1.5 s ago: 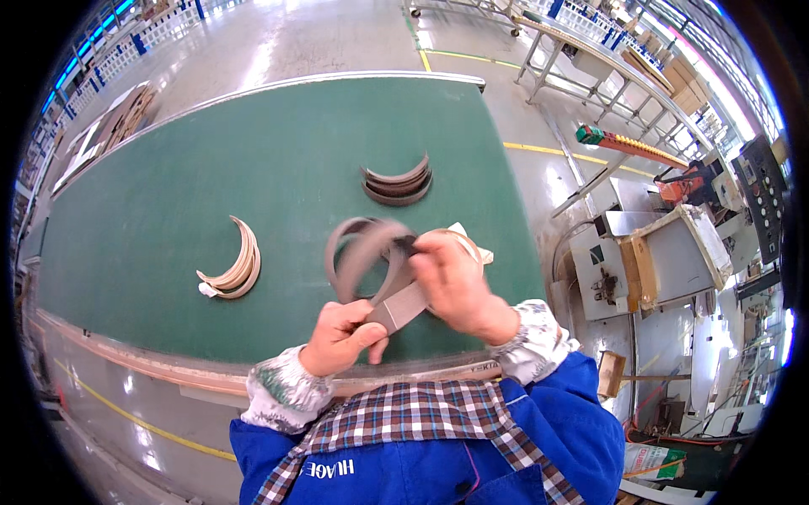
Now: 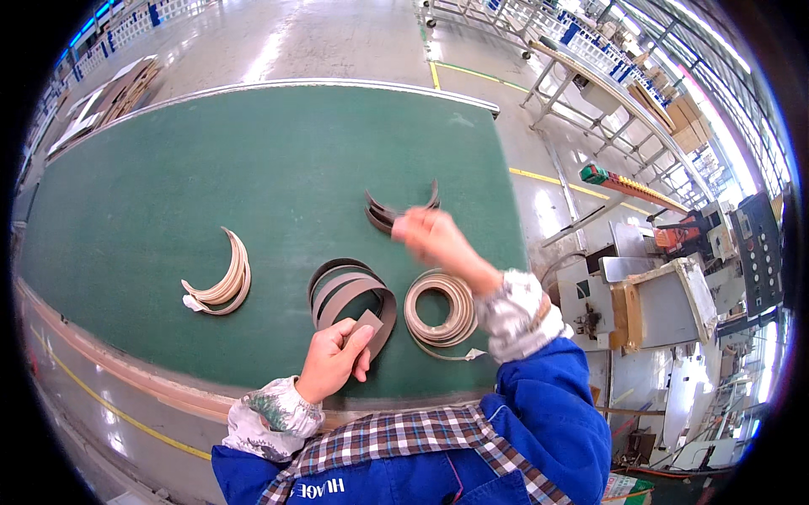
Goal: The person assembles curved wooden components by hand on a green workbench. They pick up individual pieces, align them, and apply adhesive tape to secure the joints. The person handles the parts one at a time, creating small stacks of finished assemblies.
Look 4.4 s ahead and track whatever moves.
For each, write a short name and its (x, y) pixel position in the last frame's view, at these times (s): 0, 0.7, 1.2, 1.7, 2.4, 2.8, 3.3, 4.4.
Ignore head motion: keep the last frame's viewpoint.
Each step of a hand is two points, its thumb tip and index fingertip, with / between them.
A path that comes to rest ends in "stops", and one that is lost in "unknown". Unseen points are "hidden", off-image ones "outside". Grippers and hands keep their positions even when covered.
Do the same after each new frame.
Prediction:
coiled brown edge-banding strip: (351, 300) (389, 311) (366, 311) (367, 313) (374, 311) (365, 289) (368, 301) (363, 304)
small black cutting blade: hidden (508, 260) (437, 331) (413, 347) (389, 290) (410, 249) (438, 197) (391, 286)
left hand: (367, 329)/(363, 350) (383, 353)/(363, 368) (400, 345)/(386, 355) (397, 339)/(387, 355) (371, 368)/(381, 368) (383, 369)/(386, 371) (374, 336)/(363, 354) (376, 330)/(377, 348)
right hand: (395, 230)/(397, 233) (496, 272)/(495, 283) (449, 337)/(452, 331) (420, 370)/(424, 362) (399, 308)/(402, 291) (377, 339)/(373, 321) (436, 221)/(445, 213) (389, 301)/(394, 292)

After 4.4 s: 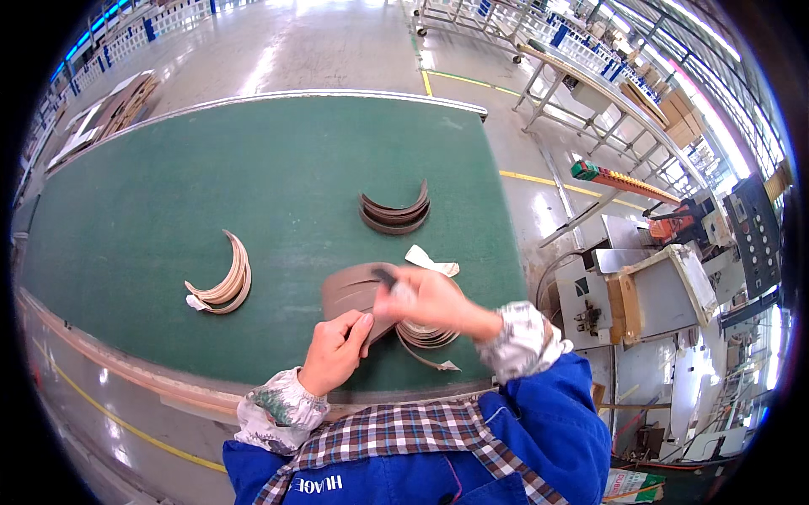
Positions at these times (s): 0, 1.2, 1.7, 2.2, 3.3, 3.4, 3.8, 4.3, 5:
coiled brown edge-banding strip: (358, 295) (366, 313) (359, 322) (396, 330) (385, 339) (385, 340) (386, 339) (392, 348) (365, 373)
small black cutting blade: (384, 276) (417, 326) (416, 340) (418, 259) (380, 148) (373, 152) (392, 170) (411, 266) (421, 304)
left hand: (371, 319)/(373, 338) (393, 333)/(380, 345) (395, 334)/(387, 349) (384, 344)/(382, 352) (376, 326)/(368, 334) (378, 329)/(369, 335) (378, 329)/(371, 336) (363, 321)/(360, 342) (373, 331)/(360, 342)
right hand: (382, 290)/(387, 283) (426, 340)/(431, 330) (425, 360)/(431, 356) (423, 275)/(419, 269) (386, 159)/(390, 157) (382, 164)/(385, 162) (393, 180)/(398, 174) (407, 298)/(414, 305) (428, 317)/(432, 313)

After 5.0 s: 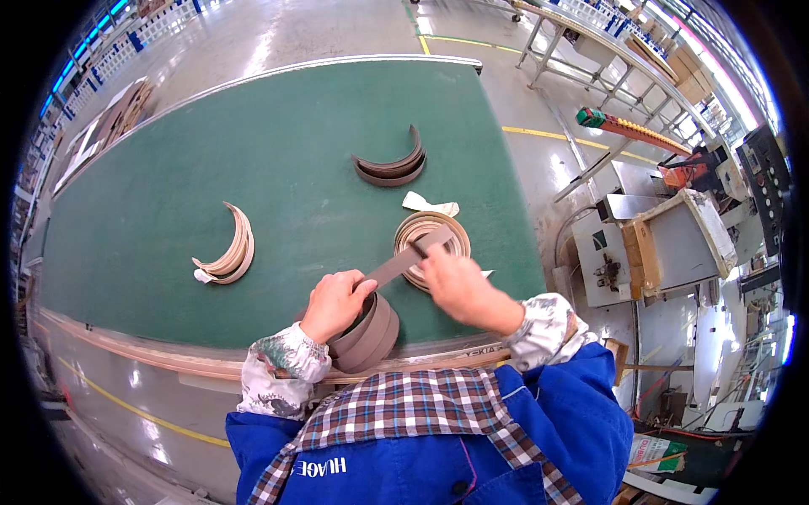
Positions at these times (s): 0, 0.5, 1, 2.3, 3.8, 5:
coiled brown edge-banding strip: (368, 327) (375, 325) (384, 307) (356, 261) (356, 268) (361, 265)
small black cutting blade: (418, 250) (406, 298) (369, 199) (366, 143) (353, 231) (373, 258)
left hand: (374, 283)/(362, 296) (374, 270)/(370, 291) (353, 284)/(359, 295) (353, 267)/(343, 276) (344, 256)/(347, 273) (358, 258)/(344, 273)
right hand: (427, 263)/(432, 259) (415, 305)/(424, 306) (378, 215)/(372, 219) (376, 149)/(380, 146) (352, 257)/(361, 260) (378, 271)/(388, 272)

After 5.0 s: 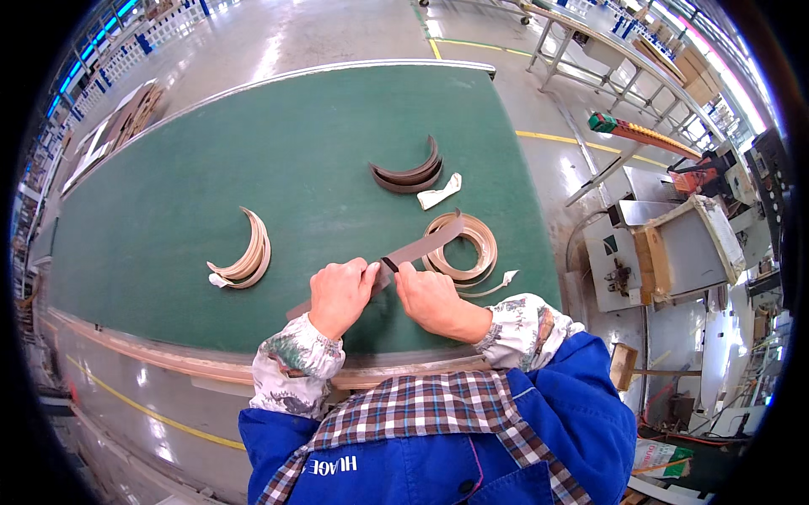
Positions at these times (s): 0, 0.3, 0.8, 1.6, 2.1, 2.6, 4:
coiled brown edge-banding strip: (379, 273) (381, 262) (363, 291) (337, 259) (333, 258) (382, 290) (397, 274)
small black cutting blade: (391, 265) (394, 287) (366, 191) (376, 106) (389, 144) (426, 199) (396, 201)
left hand: (376, 266)/(362, 280) (367, 255)/(357, 274) (348, 275)/(350, 289) (345, 258)/(333, 276) (346, 262)/(336, 277) (356, 268)/(346, 283) (363, 277)/(365, 290)
right hand: (395, 278)/(405, 279) (401, 300)/(410, 297) (367, 210)/(363, 220) (381, 119)/(385, 116) (385, 162)/(393, 162) (423, 223)/(426, 228) (403, 213)/(403, 206)

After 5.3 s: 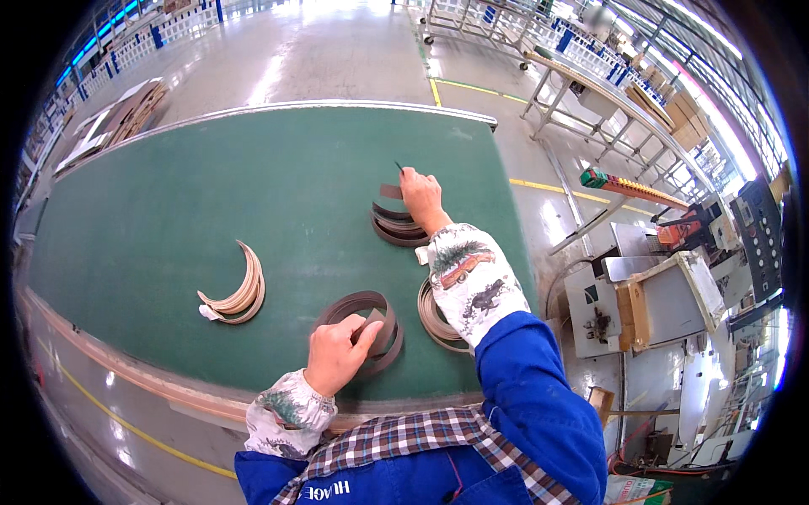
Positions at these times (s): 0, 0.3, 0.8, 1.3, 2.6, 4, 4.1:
coiled brown edge-banding strip: (363, 328) (369, 324) (369, 330) (383, 327) (379, 340) (345, 304) (342, 308)
small black cutting blade: (399, 167) (388, 199) (360, 284) (464, 254) (394, 327) hidden hidden
short curved brown strip piece: (393, 192) (427, 195) hidden hidden hidden hidden hidden
left hand: (377, 326)/(365, 336) (380, 325)/(368, 333) (365, 323)/(363, 330) (359, 328)/(347, 338) (376, 336)/(369, 341) (338, 307)/(326, 322) (336, 306)/(325, 321)
right hand: (401, 179)/(404, 181) (394, 192)/(395, 192) (364, 292)/(378, 300) (451, 271)/(454, 279) (407, 347)/(400, 328) (364, 296)/(351, 284) (361, 295)/(348, 283)

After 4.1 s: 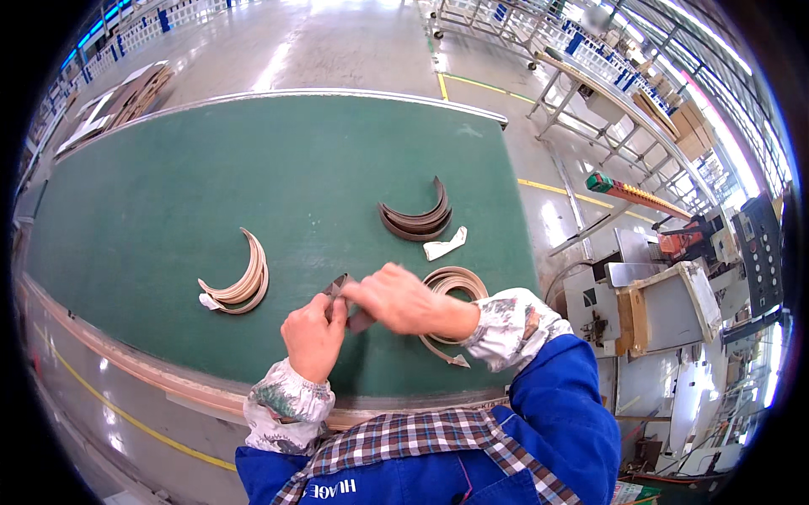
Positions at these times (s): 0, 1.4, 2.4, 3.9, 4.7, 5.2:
coiled brown edge-banding strip: (348, 303) (365, 331) (383, 320) (386, 341) (348, 315) (331, 311)
small black cutting blade: hidden (384, 298) (401, 307) (379, 269) (390, 201) (394, 182)
short curved brown strip piece: hidden hidden hidden hidden (412, 281) (435, 199)
left hand: (341, 300)/(329, 316) (374, 317)/(361, 322) (379, 311)/(370, 323) (368, 339)/(371, 344) (344, 299)/(330, 317) (366, 313)/(349, 330)
right hand: (367, 290)/(354, 278) (388, 319)/(391, 319) (409, 324)/(420, 321) (384, 285)/(376, 294) (361, 295)/(363, 289) (397, 191)/(403, 191)

